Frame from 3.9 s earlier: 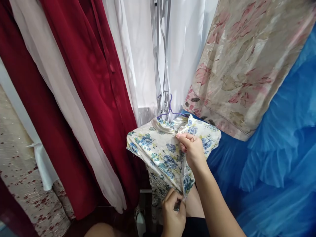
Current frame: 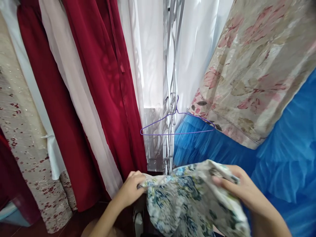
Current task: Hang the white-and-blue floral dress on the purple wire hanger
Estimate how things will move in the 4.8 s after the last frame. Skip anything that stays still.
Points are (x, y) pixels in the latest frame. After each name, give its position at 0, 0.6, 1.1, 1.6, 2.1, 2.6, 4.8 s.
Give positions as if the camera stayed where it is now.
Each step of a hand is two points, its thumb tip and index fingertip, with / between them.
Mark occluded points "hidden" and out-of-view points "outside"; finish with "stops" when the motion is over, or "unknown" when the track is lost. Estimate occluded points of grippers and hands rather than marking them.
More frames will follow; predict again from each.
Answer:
white-and-blue floral dress: (190, 201) (160, 164) (161, 164) (170, 162) (173, 167) (174, 166) (164, 168)
purple wire hanger: (177, 120) (177, 120) (180, 122) (179, 118) (175, 116) (178, 116) (168, 121)
left hand: (148, 185)/(147, 190) (141, 125)/(144, 127) (151, 123)/(156, 124) (148, 123)/(149, 124) (150, 123)/(154, 121) (137, 132)/(138, 126) unknown
right hand: (210, 179)/(220, 185) (185, 138)/(190, 144) (186, 143)/(189, 146) (205, 133)/(208, 132) unknown

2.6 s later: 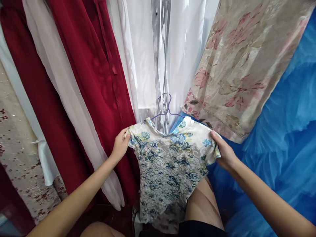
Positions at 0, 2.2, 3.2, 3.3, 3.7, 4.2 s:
white-and-blue floral dress: (168, 165) (159, 168) (159, 163) (159, 163) (158, 161) (155, 162)
purple wire hanger: (168, 117) (160, 122) stops
right hand: (211, 131)/(201, 134) (174, 170)/(176, 179) (168, 175)/(170, 187) (168, 176)/(169, 187) (166, 173)/(165, 180) (162, 174)/(162, 182)

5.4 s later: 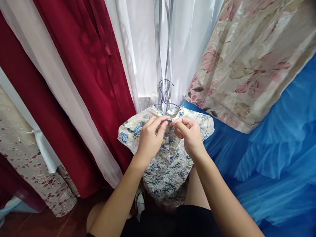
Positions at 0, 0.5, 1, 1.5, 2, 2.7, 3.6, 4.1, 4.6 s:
white-and-blue floral dress: (167, 157) (159, 146) (165, 156) (175, 178) (184, 191) (153, 155) (165, 151) (173, 157) (168, 152)
left hand: (165, 124)/(169, 119) (122, 108)/(123, 109) (131, 139)/(130, 141) (179, 151)/(180, 151) (174, 199)/(175, 194) (128, 122)/(132, 119) (132, 115)/(134, 115) (137, 119)/(136, 124) (131, 121)/(131, 126)
right hand: (173, 122)/(173, 127) (163, 138)/(167, 143) (172, 157)/(177, 163) (173, 166)/(171, 159) (187, 158)/(186, 156) (172, 129)/(170, 123) (197, 119)/(207, 126) unknown

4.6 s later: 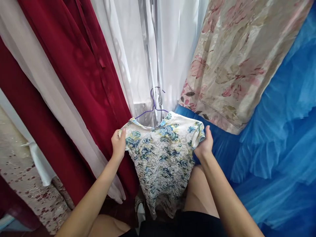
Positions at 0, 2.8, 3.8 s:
purple wire hanger: (155, 113) (161, 118) (161, 118)
right hand: (204, 123)/(193, 124) (164, 165)/(168, 173) (169, 169)/(166, 177)

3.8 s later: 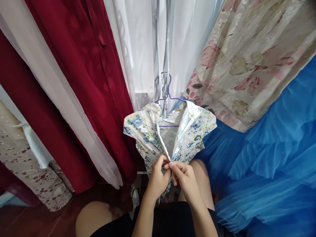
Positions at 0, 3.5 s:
white-and-blue floral dress: (165, 146) (170, 187)
left hand: (171, 164)/(170, 167) (122, 157)/(125, 154)
right hand: (170, 162)/(165, 170) (194, 182)/(198, 180)

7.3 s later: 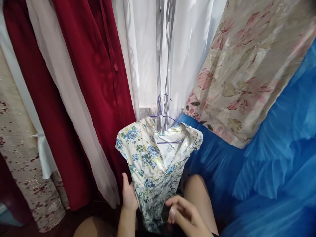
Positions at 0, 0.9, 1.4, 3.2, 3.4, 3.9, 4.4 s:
white-and-blue floral dress: hidden (160, 169) (164, 163) (156, 170) (160, 186) (159, 208) (195, 216)
right hand: (170, 209)/(164, 206) (169, 178)/(172, 192) (174, 171)/(175, 183) (168, 156)/(167, 162) (168, 170)/(166, 172) (166, 186)/(163, 192) (221, 197)/(218, 192)

